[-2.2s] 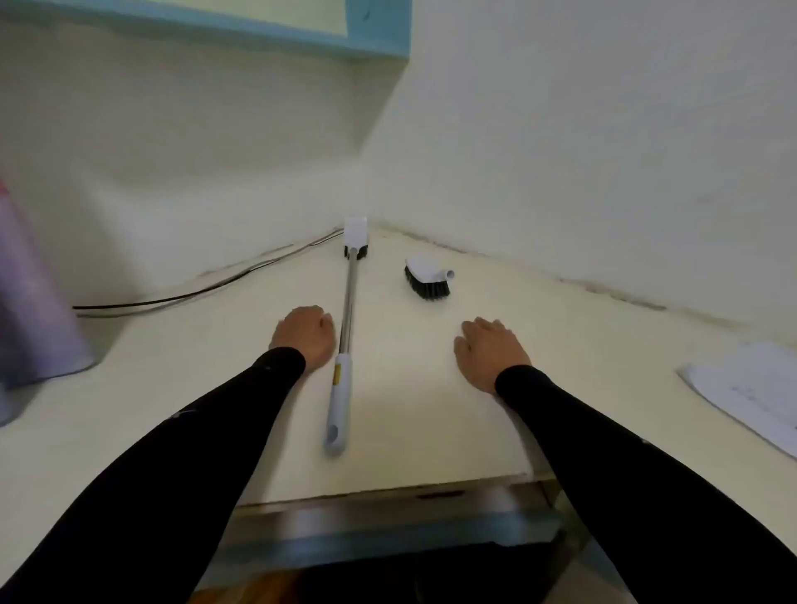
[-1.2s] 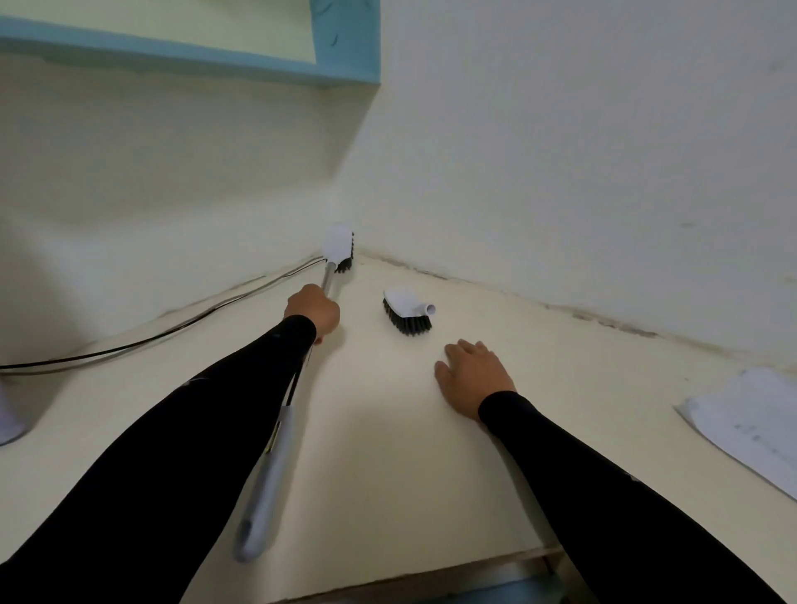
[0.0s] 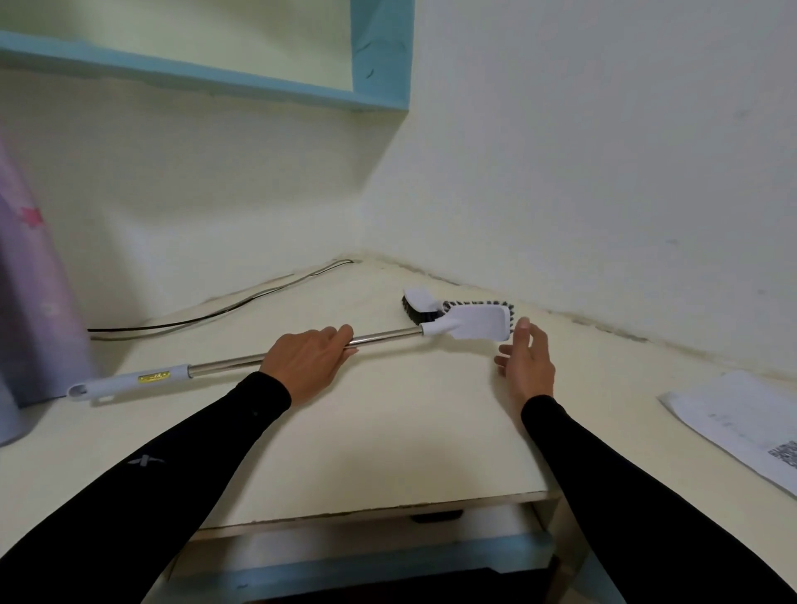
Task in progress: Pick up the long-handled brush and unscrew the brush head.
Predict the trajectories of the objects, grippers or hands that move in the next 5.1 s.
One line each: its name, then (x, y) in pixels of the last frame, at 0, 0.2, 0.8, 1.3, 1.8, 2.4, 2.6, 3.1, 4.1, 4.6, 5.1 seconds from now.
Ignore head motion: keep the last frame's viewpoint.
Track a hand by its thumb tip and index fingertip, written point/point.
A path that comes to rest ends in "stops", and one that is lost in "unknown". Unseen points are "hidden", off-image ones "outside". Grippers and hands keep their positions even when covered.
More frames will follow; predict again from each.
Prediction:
long metal handle with gray grip: (249, 361) (253, 364) (278, 364) (281, 369) (266, 367) (282, 364) (283, 363) (281, 364) (284, 364) stops
white brush head with black bristles: (477, 321) (477, 333) (486, 339) (488, 340) stops
left hand: (353, 348)/(337, 344) (354, 356)/(340, 352) (366, 359)/(358, 355) (386, 359)/(386, 359) (401, 363)/(387, 364) (416, 358)/(407, 353) (420, 352)/(407, 349) (435, 357)/(397, 363) (389, 355)/(379, 364) (392, 360)/(385, 360) (378, 362)/(390, 357)
right hand: (525, 320)/(520, 325) (515, 316)/(499, 331) (518, 322)/(502, 343) (521, 327)/(504, 345) (523, 334)/(505, 349) (525, 332)/(507, 348) stops

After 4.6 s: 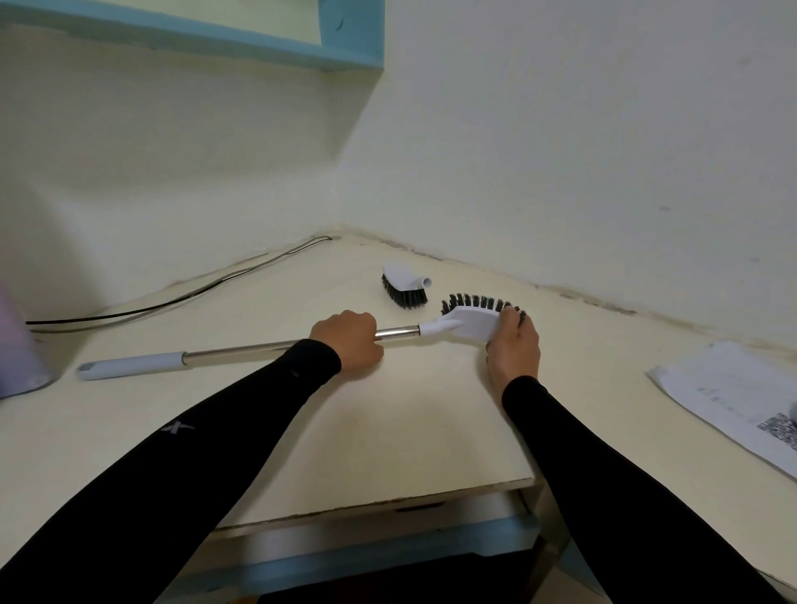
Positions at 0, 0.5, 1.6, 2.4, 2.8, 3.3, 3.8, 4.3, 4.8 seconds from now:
left hand: (370, 344)/(361, 344) (354, 347)/(367, 340) (363, 346)/(374, 335) (373, 344)/(379, 329) (365, 346)/(381, 332) (378, 353)/(375, 346) (381, 350)/(387, 334) (382, 354)/(378, 347) (379, 350)/(380, 343)

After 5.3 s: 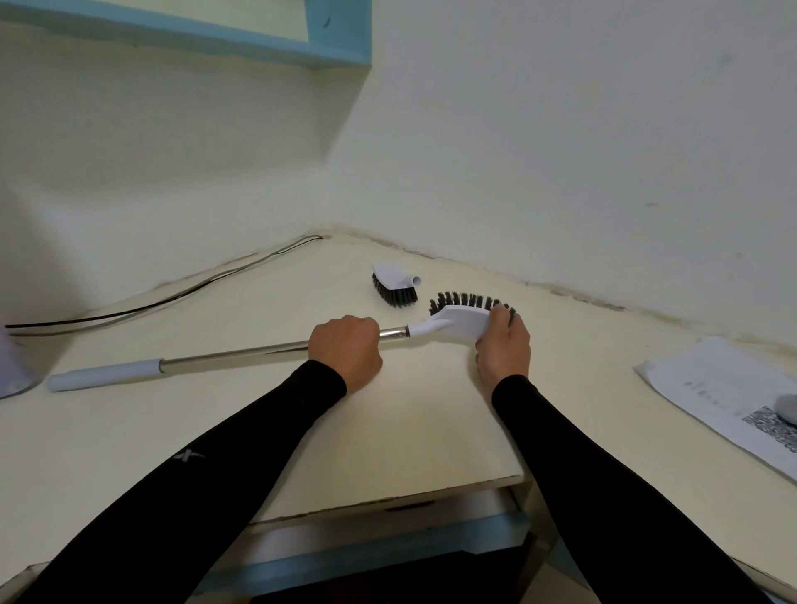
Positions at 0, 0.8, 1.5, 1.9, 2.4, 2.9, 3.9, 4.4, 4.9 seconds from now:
long metal handle with gray grip: (237, 355) (245, 352) (242, 351) (243, 351) (244, 350) (247, 346) (250, 339) stops
left hand: (355, 348)/(357, 349) (399, 342)/(389, 330) (402, 322)/(388, 340) (370, 337)/(375, 330) (377, 336)/(370, 341) (366, 338)/(360, 334) (358, 330)/(350, 340) (351, 335)/(349, 332) (356, 334)/(352, 341)

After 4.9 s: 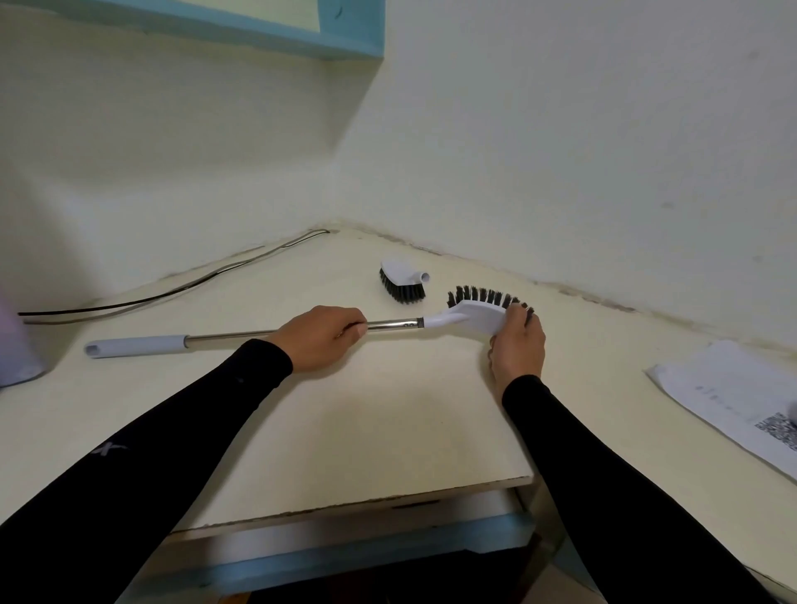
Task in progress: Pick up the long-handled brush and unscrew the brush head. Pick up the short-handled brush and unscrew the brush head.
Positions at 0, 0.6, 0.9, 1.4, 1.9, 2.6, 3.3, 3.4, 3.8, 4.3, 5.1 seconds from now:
long metal handle with gray grip: (257, 334) (261, 328) (262, 328) (262, 329) (259, 329) (260, 326) (261, 326) (261, 327) (263, 323) (292, 337) (352, 352)
left hand: (364, 329)/(359, 336) (358, 323)/(349, 333) (355, 334)/(356, 318) (351, 324)/(352, 328) (343, 327)/(343, 321) (340, 327)/(340, 321) (345, 335)/(347, 323) (338, 334)/(345, 316) (331, 324)/(340, 324) (370, 338)/(379, 335) (433, 352)/(435, 354)
right hand: (516, 309)/(500, 323) (518, 307)/(500, 322) (518, 308)/(500, 322) (518, 308)/(500, 323) (521, 307)/(501, 321) (519, 307)/(501, 322) (518, 308)/(501, 321) (518, 307)/(501, 321) (521, 307)/(503, 323) (524, 307)/(504, 320) (532, 309)/(512, 319)

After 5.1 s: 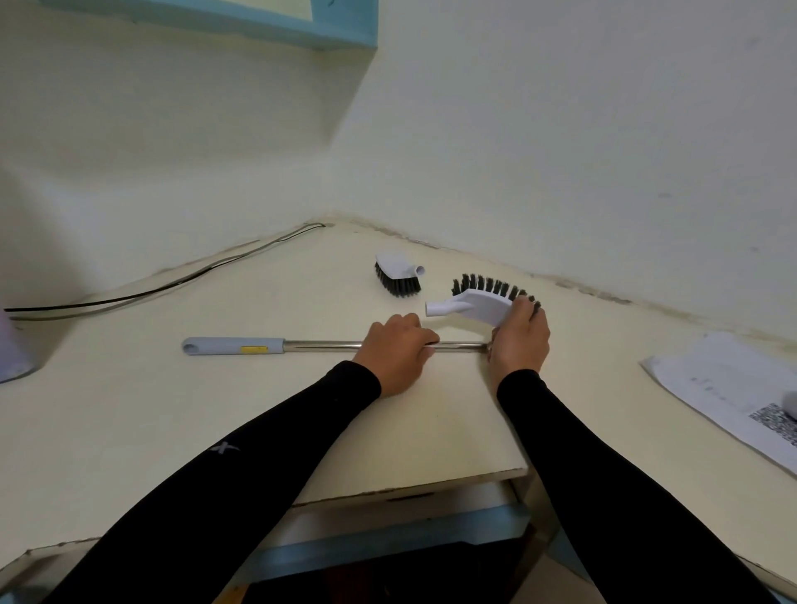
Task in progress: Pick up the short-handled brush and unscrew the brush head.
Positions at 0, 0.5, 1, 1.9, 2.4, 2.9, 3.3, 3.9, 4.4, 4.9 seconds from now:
white brush head with black bristles: (486, 301) (482, 301) (396, 267) (302, 274) stops
white brush head with black bristles: (397, 274) (397, 274) (397, 274) (397, 274) (397, 274) (397, 274) (397, 274) (403, 266) (419, 261) (471, 271)
left hand: (428, 345)/(430, 347) (426, 346)/(419, 324) (356, 283)/(358, 278) (267, 284)/(265, 285) (268, 292)/(268, 290) (347, 252)/(348, 233) (402, 284)/(389, 234) (410, 288)/(402, 263) (417, 283)/(421, 223) (438, 294)/(454, 221)
right hand: (527, 301)/(506, 312) (521, 300)/(502, 313) (431, 252)/(419, 273) (313, 287)/(329, 284) (318, 291)/(331, 281) (364, 259)/(377, 231) (425, 247)/(428, 252) (412, 273)/(414, 280) (411, 251)/(423, 263) (464, 260)/(470, 276)

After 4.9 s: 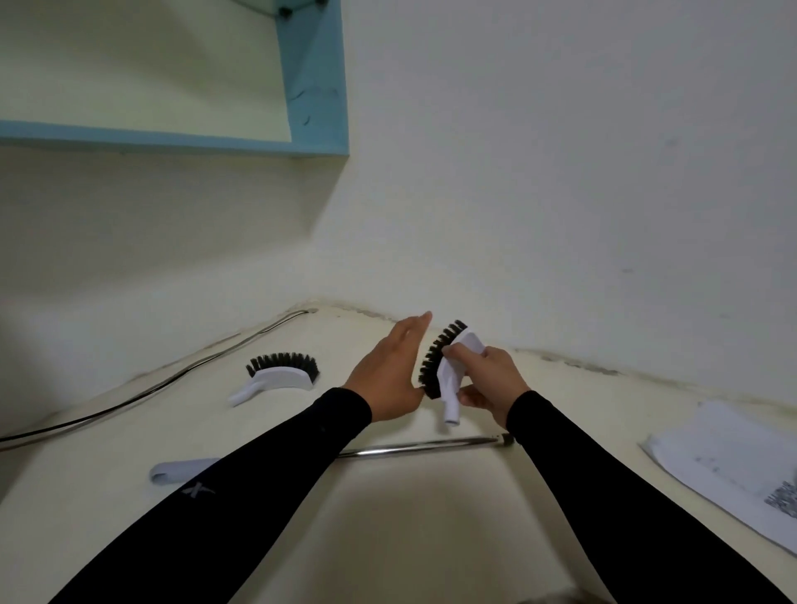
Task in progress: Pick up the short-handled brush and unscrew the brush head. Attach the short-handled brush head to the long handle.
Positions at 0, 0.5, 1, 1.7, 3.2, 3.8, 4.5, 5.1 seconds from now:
long metal handle with gray grip: (351, 455) (330, 455) (267, 458) (176, 466) (196, 448) (201, 441) stops
white brush head with black bristles: (451, 360) (499, 376) (471, 373) (423, 378) (430, 379) stops
left hand: (420, 387)/(428, 313) (461, 447)/(444, 444) (392, 436)/(384, 440) (306, 425)/(304, 428) (329, 421)/(313, 409) (319, 415)/(320, 412) (321, 413)/(321, 410) (327, 419)/(316, 404)
right hand: (443, 349)/(451, 364) (494, 367)/(493, 376) (471, 361)/(471, 365) (431, 364)/(430, 374) (431, 370)/(433, 375) stops

